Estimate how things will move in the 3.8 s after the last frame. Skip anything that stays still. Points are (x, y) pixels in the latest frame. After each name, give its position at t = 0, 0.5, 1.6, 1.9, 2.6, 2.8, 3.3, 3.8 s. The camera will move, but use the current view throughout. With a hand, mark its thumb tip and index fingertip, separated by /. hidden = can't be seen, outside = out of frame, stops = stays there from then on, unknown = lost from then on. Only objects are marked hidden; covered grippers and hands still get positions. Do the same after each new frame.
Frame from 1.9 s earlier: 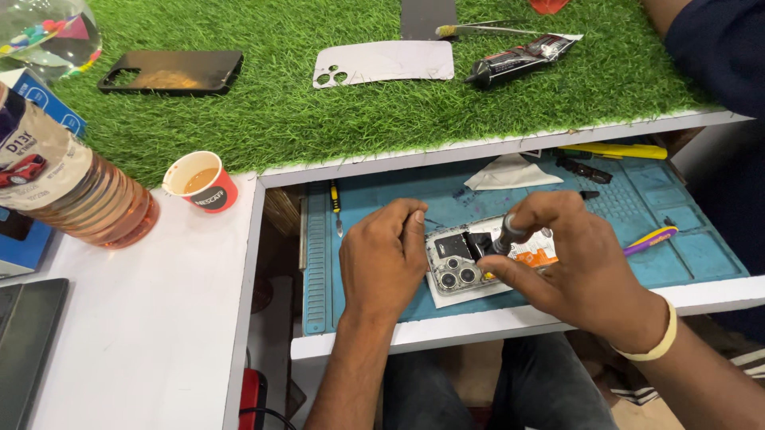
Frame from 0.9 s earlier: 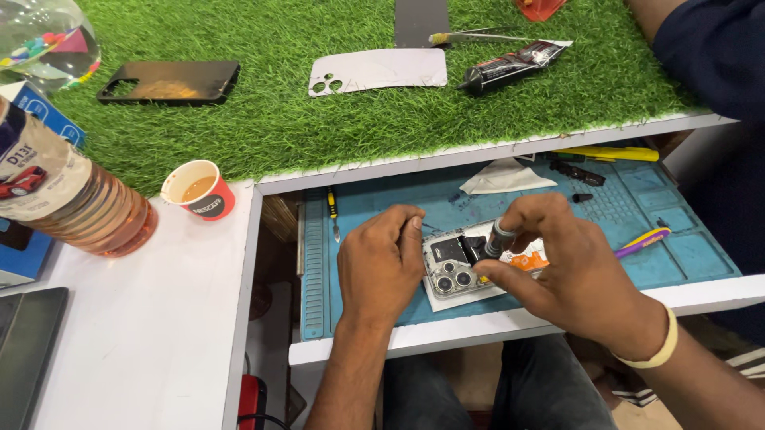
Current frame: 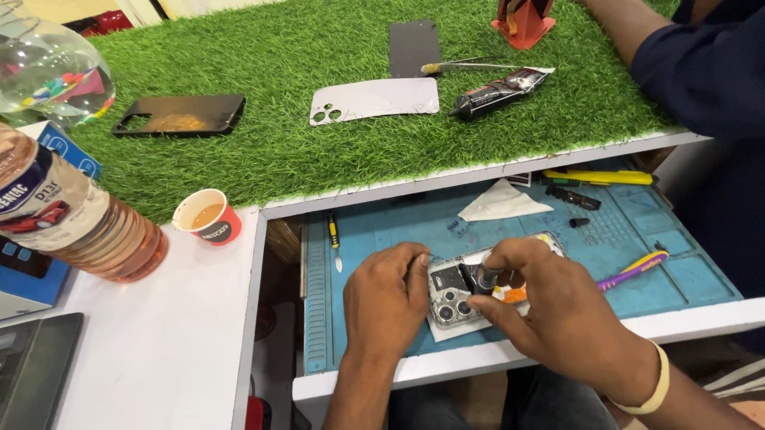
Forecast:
grey precision screwdriver: (486, 277) (600, 232) (623, 258) (625, 256) (634, 248) (631, 245) (515, 247) (501, 238)
crumpled white tissue: (502, 203) (505, 203) (402, 217) (418, 206) stops
left hand: (424, 256)/(425, 254) (473, 223)/(460, 219) (449, 221)/(453, 218) (462, 216)/(468, 206) (478, 205)/(471, 202) (457, 241)/(443, 240) (458, 286)/(443, 282) (451, 267)/(443, 267)
right hand: (477, 306)/(496, 260) (593, 241)/(638, 202) (629, 258)/(667, 224) (631, 258)/(665, 224) (637, 249)/(677, 216) (625, 248)/(677, 212) (511, 271)/(573, 210) (497, 264)/(557, 206)

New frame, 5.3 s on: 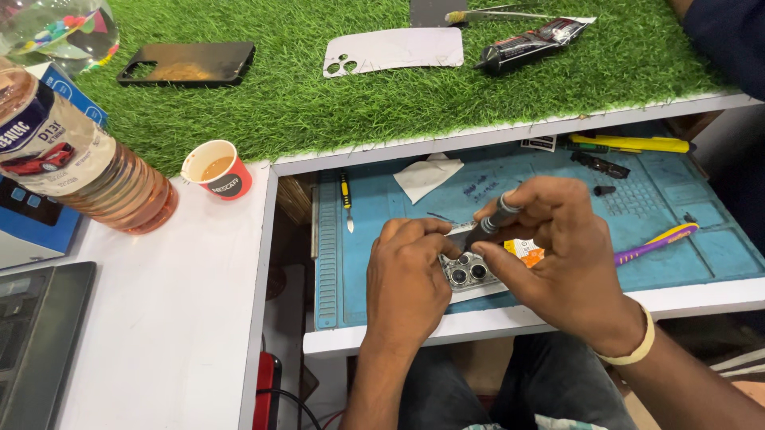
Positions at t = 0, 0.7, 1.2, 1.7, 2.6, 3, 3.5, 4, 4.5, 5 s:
grey precision screwdriver: (485, 226) (479, 228) (474, 232) (458, 231) (461, 222) (446, 223) (449, 226) (643, 193) (635, 203) (630, 198)
left hand: (431, 259)/(454, 252) (425, 253)/(441, 247) (378, 253)/(402, 237) (374, 259)/(400, 243) (375, 255)/(399, 243) (375, 253)/(398, 241) (377, 255)/(399, 243) (455, 217)/(456, 210) (481, 171)/(486, 168) (493, 167)/(494, 173)
right hand: (478, 249)/(518, 195) (474, 257)/(493, 209) (464, 256)/(487, 213) (452, 260)/(472, 213) (452, 248)/(477, 198) (453, 243)/(466, 193) (437, 256)/(457, 205) (637, 188)/(697, 169) (636, 198)/(686, 172) (627, 196)/(676, 169)

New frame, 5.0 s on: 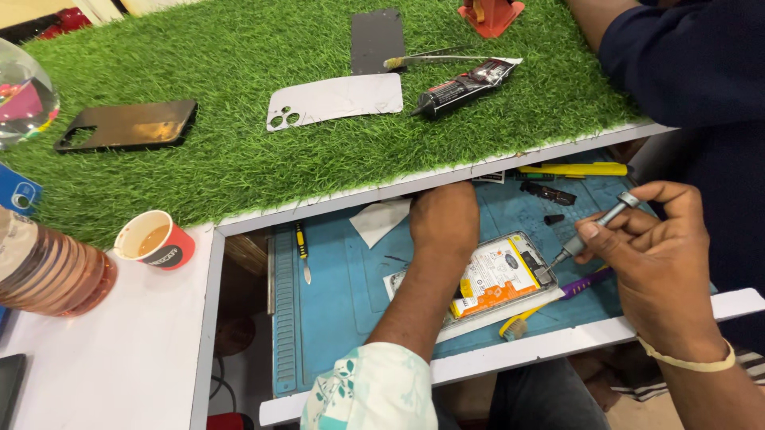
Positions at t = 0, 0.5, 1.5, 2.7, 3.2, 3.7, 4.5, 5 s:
grey precision screwdriver: (593, 227) (602, 231) (436, 262) (437, 263) (427, 274) (435, 286) (419, 317) (411, 327)
left hand: (459, 199)/(461, 204) (451, 257)/(439, 262) (410, 301)/(395, 301) (402, 293)/(389, 297) (403, 296)/(389, 298) (391, 324)/(407, 325) (400, 323)/(405, 320) (368, 314)/(384, 312)
right hand: (589, 225)/(633, 195) (596, 225)/(643, 194) (430, 278)/(478, 220) (428, 280)/(483, 225) (427, 300)/(463, 239) (434, 314)/(456, 261) (429, 345)/(429, 309) (420, 349)/(419, 308)

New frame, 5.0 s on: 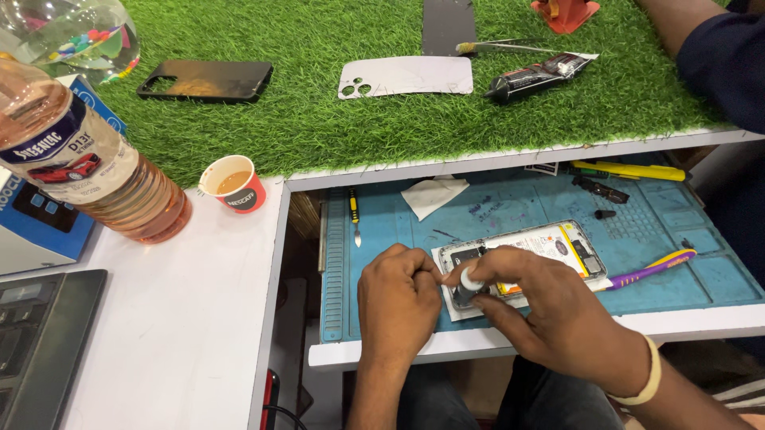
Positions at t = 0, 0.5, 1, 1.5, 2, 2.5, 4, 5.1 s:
grey precision screwdriver: (469, 285) (473, 275) (476, 271) (465, 281) (458, 284) (474, 295) (668, 168) (565, 268)
white drawer lined with a blue mat: (531, 248) (531, 248) (531, 248) (531, 248) (531, 248) (533, 266) (549, 316) (548, 306)
left hand: (419, 275)/(434, 276) (420, 278)/(436, 279) (420, 280)/(437, 283) (419, 279)/(436, 282) (417, 280)/(432, 281) (418, 290)/(428, 295) (428, 389)/(443, 378) (431, 389)/(445, 381)
right hand: (473, 309)/(481, 267) (477, 304)/(494, 260) (465, 297)/(488, 245) (465, 304)/(473, 255) (464, 308)/(472, 262) (465, 321)/(484, 277) (648, 178)/(640, 162) (567, 283)/(553, 258)

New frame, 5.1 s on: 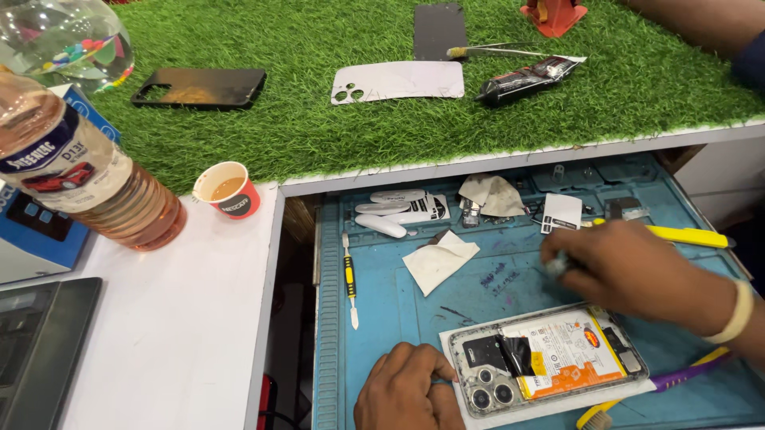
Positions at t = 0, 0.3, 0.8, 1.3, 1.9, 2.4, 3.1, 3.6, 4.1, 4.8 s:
grey precision screwdriver: (559, 265) (552, 267) (576, 244) (612, 194) (601, 176) (607, 179) (602, 189) (611, 179) (611, 163) (609, 163)
left hand: (429, 388)/(443, 379) (433, 382)/(445, 374) (462, 339)/(463, 333) (532, 251)/(534, 256) (536, 216)/(532, 211) (538, 231)/(538, 234) (531, 214)/(528, 209) (545, 213)/(531, 210) (541, 195)/(526, 194) (539, 199)/(527, 201)
right hand: (561, 280)/(547, 256) (551, 281)/(528, 260) (563, 261)/(566, 249) (618, 216)/(600, 199) (600, 200)/(624, 142) (599, 195)/(629, 143) (602, 200)/(641, 147) (611, 184)/(663, 142) (606, 175)/(608, 157) (606, 164)/(660, 140)

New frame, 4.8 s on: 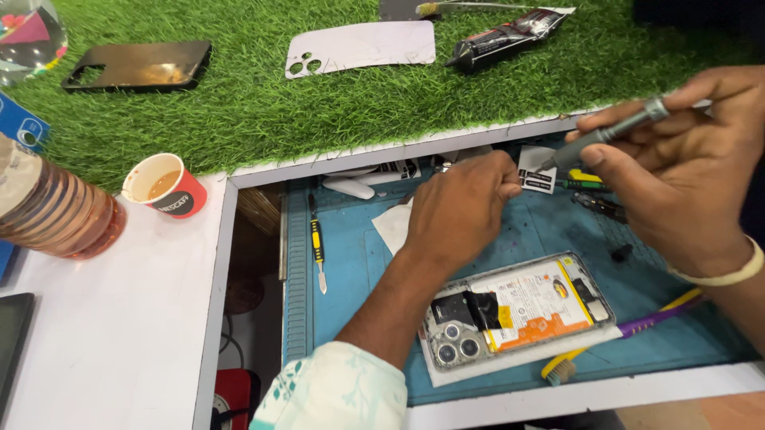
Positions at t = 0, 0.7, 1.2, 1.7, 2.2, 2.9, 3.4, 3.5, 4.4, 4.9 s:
grey precision screwdriver: (598, 136) (603, 119) (598, 124) (605, 129) (637, 199) (615, 226) (608, 225) (613, 218) stops
left hand: (517, 181)/(504, 183) (524, 165)/(512, 161) (523, 169)/(513, 167) (529, 173)/(518, 173) (531, 235)/(568, 226) (534, 259)/(564, 255) (493, 206)/(502, 207) (483, 204)/(491, 203) (491, 216)/(495, 216) (511, 193)/(495, 189)
right hand: (593, 138)/(659, 106) (601, 123)/(676, 93) (597, 128)/(670, 96) (595, 130)/(684, 94) (624, 213)/(706, 160) (610, 246)/(664, 199) (618, 240)/(656, 201) (611, 234)/(669, 187) (623, 231)/(670, 184) (615, 236)/(666, 190)

